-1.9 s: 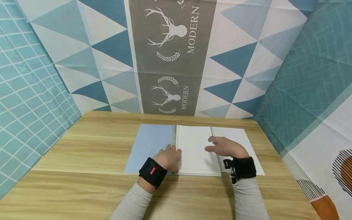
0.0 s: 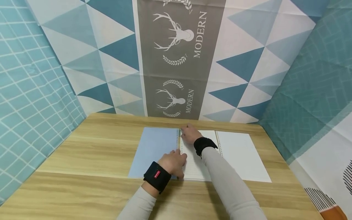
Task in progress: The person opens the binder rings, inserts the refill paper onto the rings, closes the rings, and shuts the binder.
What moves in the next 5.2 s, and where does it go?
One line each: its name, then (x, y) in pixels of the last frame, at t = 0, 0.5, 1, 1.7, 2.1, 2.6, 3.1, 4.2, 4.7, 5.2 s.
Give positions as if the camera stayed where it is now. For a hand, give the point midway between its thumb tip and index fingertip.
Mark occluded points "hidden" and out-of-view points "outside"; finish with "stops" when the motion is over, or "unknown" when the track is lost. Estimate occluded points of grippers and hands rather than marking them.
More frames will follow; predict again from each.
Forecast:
left hand: (179, 173) (179, 172) (179, 172) (180, 166) (181, 165) (179, 165) (173, 166) (173, 166) (172, 164) (173, 163)
right hand: (178, 133) (178, 132) (178, 132) (178, 134) (178, 135) (178, 136) (178, 148) (179, 158) (179, 157) unknown

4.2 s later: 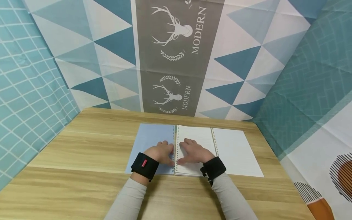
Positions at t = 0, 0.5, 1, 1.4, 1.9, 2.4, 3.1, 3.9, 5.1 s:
left hand: (169, 162) (169, 160) (169, 159) (169, 159) (170, 164) (170, 164) (170, 165) (172, 162) (172, 136)

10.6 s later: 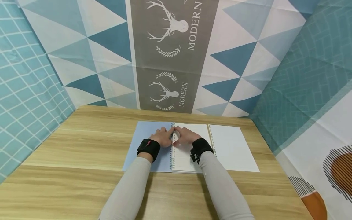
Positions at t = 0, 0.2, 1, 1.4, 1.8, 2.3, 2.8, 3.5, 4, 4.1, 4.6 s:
left hand: (170, 135) (170, 135) (170, 131) (171, 130) (170, 130) (171, 131) (170, 135) (169, 150) unknown
right hand: (169, 137) (169, 137) (170, 133) (169, 133) (169, 132) (169, 133) (170, 136) (172, 151) stops

